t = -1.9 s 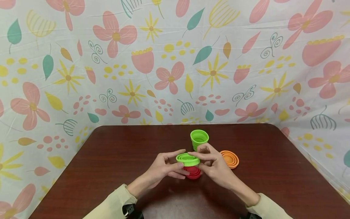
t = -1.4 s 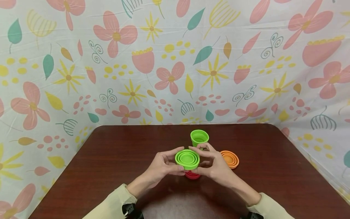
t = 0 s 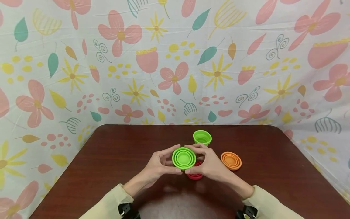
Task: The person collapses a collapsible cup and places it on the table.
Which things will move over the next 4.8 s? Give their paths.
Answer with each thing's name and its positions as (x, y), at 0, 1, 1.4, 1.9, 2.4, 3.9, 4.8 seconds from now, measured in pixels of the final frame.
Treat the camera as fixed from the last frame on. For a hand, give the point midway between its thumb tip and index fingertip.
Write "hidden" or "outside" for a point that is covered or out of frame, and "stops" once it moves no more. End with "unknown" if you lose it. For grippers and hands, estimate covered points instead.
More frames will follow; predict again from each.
green collapsible cup: (184, 158) (170, 151) (165, 148) (161, 148) (158, 149) stops
left hand: (187, 157) (170, 148) (163, 146) (158, 144) (157, 144) (160, 146) (185, 153)
right hand: (189, 158) (176, 152) (171, 148) (167, 148) (164, 149) (168, 149) (189, 160)

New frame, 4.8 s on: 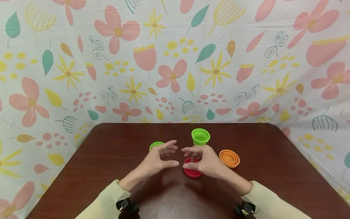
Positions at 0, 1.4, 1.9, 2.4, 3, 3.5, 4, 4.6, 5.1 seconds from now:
green collapsible cup: (201, 137) (201, 137) (201, 137) (201, 137) (199, 141) (197, 143) (197, 142) (196, 143) (195, 149)
left hand: (184, 152) (193, 150) (196, 143) (201, 138) (200, 138) (200, 139) (199, 138) (197, 138) (196, 144)
right hand: (188, 159) (215, 154) (218, 144) (216, 138) (211, 139) (209, 141) (208, 141) (207, 141) (207, 146)

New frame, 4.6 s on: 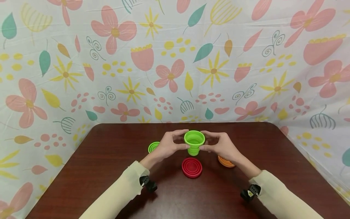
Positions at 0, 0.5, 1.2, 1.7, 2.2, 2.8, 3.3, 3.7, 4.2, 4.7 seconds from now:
green collapsible cup: (194, 142) (193, 148) (191, 158) (189, 162) (188, 164) (189, 163) (188, 165) (187, 166) (187, 163) (186, 161)
left hand: (195, 138) (194, 143) (190, 151) (188, 153) (188, 156) (188, 153) (188, 155) (187, 157) (188, 156) (187, 153)
right hand: (206, 140) (205, 145) (202, 151) (201, 153) (200, 156) (200, 159) (198, 158) (198, 158) (198, 157) (199, 154)

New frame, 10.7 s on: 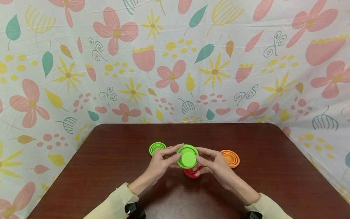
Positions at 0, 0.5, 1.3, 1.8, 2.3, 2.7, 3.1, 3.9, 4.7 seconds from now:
left hand: (189, 150) (190, 150) (191, 155) (192, 157) (189, 152) (189, 151) (189, 153) stops

